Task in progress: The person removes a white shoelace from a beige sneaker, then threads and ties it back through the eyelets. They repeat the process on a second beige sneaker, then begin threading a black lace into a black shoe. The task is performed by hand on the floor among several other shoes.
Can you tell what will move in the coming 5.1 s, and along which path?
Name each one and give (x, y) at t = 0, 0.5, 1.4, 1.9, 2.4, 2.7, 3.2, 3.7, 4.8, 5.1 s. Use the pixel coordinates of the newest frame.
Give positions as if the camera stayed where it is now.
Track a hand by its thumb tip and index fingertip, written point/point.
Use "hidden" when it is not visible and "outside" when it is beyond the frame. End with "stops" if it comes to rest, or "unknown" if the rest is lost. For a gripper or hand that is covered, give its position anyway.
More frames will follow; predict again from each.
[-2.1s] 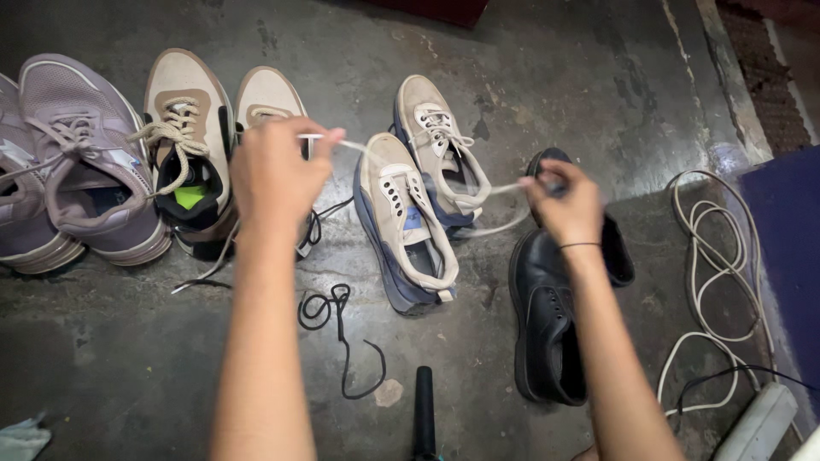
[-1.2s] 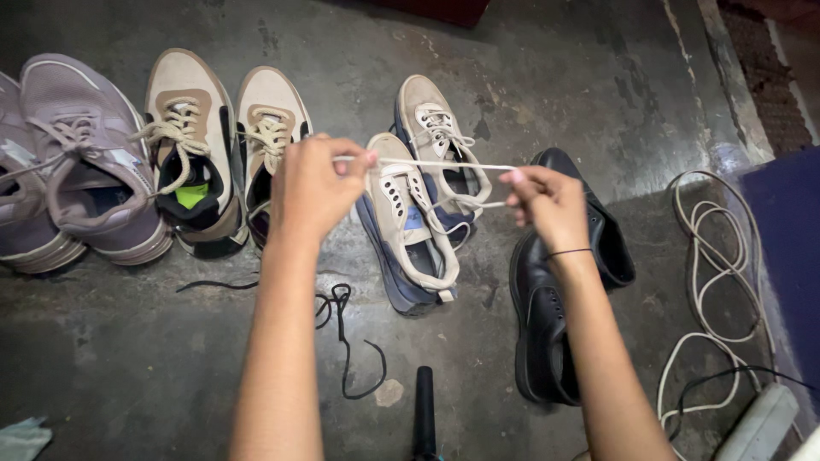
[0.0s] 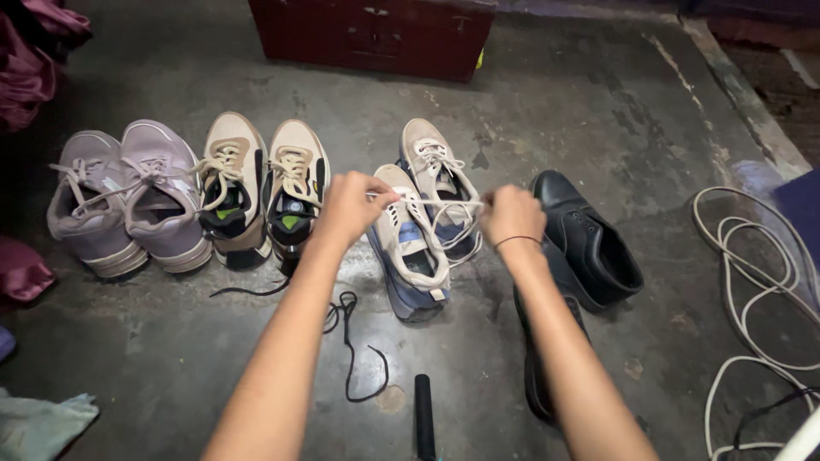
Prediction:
beige sneaker with blue sole: (409, 242) (398, 240) (383, 256) (382, 254) (379, 255) (380, 256) (387, 258) (372, 251) (383, 254) (383, 254)
white shoelace: (433, 205) (424, 212) (386, 215) (383, 210) (389, 207) (386, 211) (403, 201) (377, 207) (377, 211) (400, 197)
left hand: (396, 198)/(389, 192) (390, 190)/(380, 185) (376, 234)/(374, 217) (377, 229)/(376, 214) (374, 222)/(375, 210) (375, 218)/(375, 208) (401, 197)/(392, 187) (233, 82)/(260, 107) (351, 152)/(352, 141) (441, 145)/(428, 148)
right hand: (474, 214)/(487, 195) (441, 195)/(444, 186) (393, 211)/(391, 209) (386, 206)/(384, 202) (392, 226)/(394, 215) (383, 219)/(392, 216) (427, 144)/(410, 144) (404, 228)/(421, 209) (448, 212)/(452, 182) (431, 195)/(426, 196)

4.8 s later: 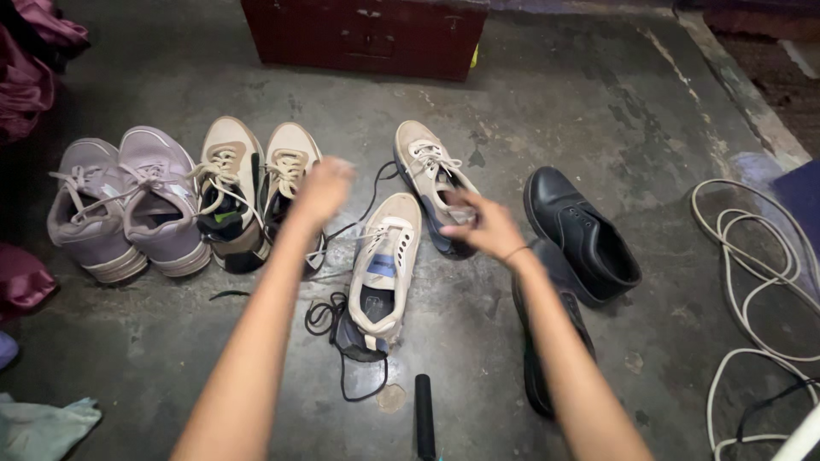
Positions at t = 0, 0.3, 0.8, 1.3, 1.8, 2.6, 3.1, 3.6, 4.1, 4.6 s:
white shoelace: (377, 232) (393, 216) (409, 205) (400, 227) (399, 229) (401, 227) (399, 212) (406, 228) (403, 237) (396, 243)
left hand: (348, 176)/(350, 167) (425, 162)/(415, 166) (396, 175)/(363, 140) (394, 250)/(391, 243) (397, 253)/(399, 238) (386, 238)/(383, 224) (359, 121)/(365, 126) (382, 207)/(379, 205) (374, 230)/(368, 227) (380, 253)/(374, 251)
right hand: (445, 229)/(449, 199) (425, 213)/(422, 215) (446, 245)/(443, 239) (418, 243)/(421, 234) (409, 237)/(414, 229) (439, 217)/(426, 221) (426, 188)/(422, 182) (459, 160)/(451, 162) (461, 151)/(460, 148) (410, 235)/(407, 234)

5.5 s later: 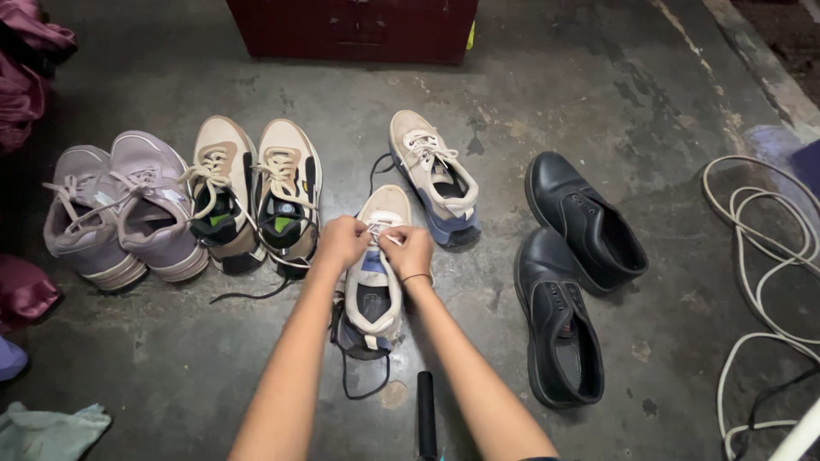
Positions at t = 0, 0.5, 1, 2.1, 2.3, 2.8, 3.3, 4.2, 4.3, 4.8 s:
left hand: (368, 235)/(365, 231) (362, 230)/(358, 231) (295, 180)/(297, 180) (389, 248)/(385, 244) (392, 245)/(388, 243) (393, 236)/(384, 239) (360, 231)/(346, 212) (392, 257)/(372, 255) (376, 262)/(364, 242) (367, 242)/(366, 243)
right hand: (382, 238)/(386, 234) (374, 238)/(380, 234) (383, 242)/(402, 217) (411, 257)/(405, 243) (411, 257)/(405, 244) (401, 247)/(402, 247) (506, 183)/(488, 179) (431, 221)/(420, 216) (424, 223)/(420, 211) (392, 245)/(394, 244)

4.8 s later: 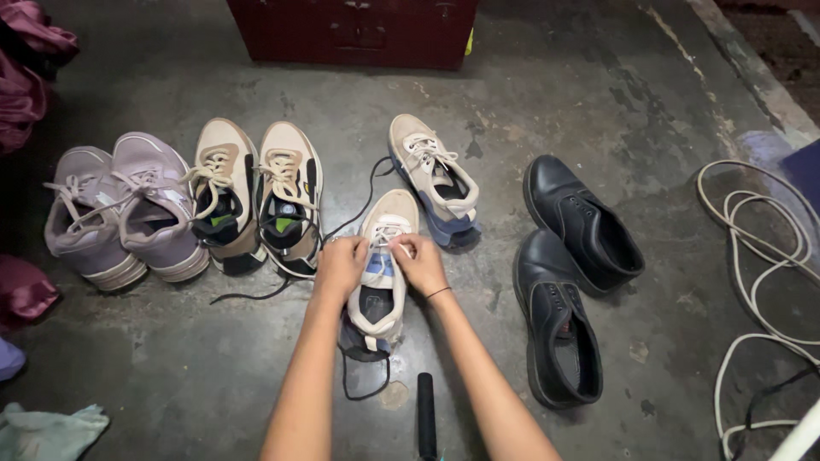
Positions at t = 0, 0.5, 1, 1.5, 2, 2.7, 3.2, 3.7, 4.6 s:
left hand: (366, 242)/(365, 243) (366, 240)/(361, 245) (246, 167)/(245, 169) (378, 249)/(380, 241) (396, 258)/(393, 255) (396, 265)/(395, 255) (375, 248)/(362, 231) (349, 266)/(349, 249) (349, 154)/(374, 158)
right hand: (391, 246)/(393, 245) (379, 246)/(385, 243) (395, 249)/(411, 222) (391, 270)/(401, 259) (411, 264)/(408, 258) (406, 262)/(404, 260) (504, 194)/(506, 190) (407, 262)/(414, 264) (424, 175)/(407, 199)

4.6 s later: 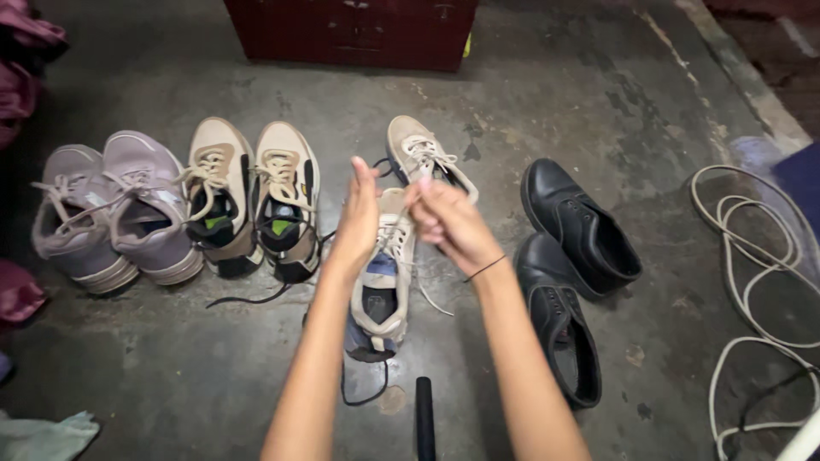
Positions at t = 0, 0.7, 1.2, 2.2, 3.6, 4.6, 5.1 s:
left hand: (352, 159)/(376, 163) (372, 244)/(359, 216) (390, 264)/(389, 268) (401, 256)/(397, 251) (400, 249)/(394, 243) (400, 248)/(395, 245) (402, 245)/(397, 249)
right hand: (428, 182)/(409, 205) (427, 203)/(426, 198) (403, 267)/(407, 232) (416, 272)/(413, 245) (415, 271)/(408, 250) (416, 268)/(409, 246) (430, 274)/(418, 243)

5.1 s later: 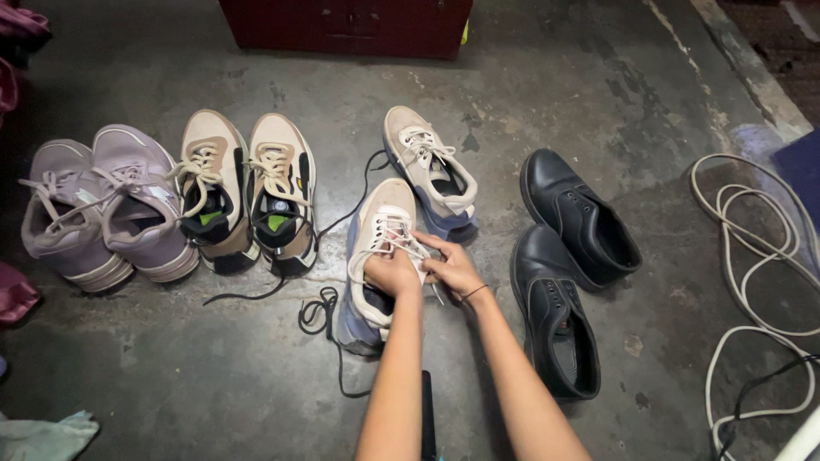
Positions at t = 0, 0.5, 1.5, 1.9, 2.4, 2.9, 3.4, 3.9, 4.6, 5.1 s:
left hand: (395, 236)/(390, 240) (393, 235)/(390, 230) (360, 217)/(367, 215) (382, 232)/(376, 217) (377, 240)/(372, 222) (375, 238)/(375, 235) (367, 237)/(369, 233) (370, 237)/(369, 235) (311, 159)/(324, 165) (343, 186)/(349, 181)
right hand: (424, 266)/(411, 234) (415, 267)/(407, 237) (530, 153)/(520, 169) (414, 236)/(419, 236) (458, 205)/(463, 204) (397, 235)/(394, 225) (382, 241)/(385, 235) (380, 241)/(384, 237) (430, 222)/(429, 215) (393, 253)/(401, 246)

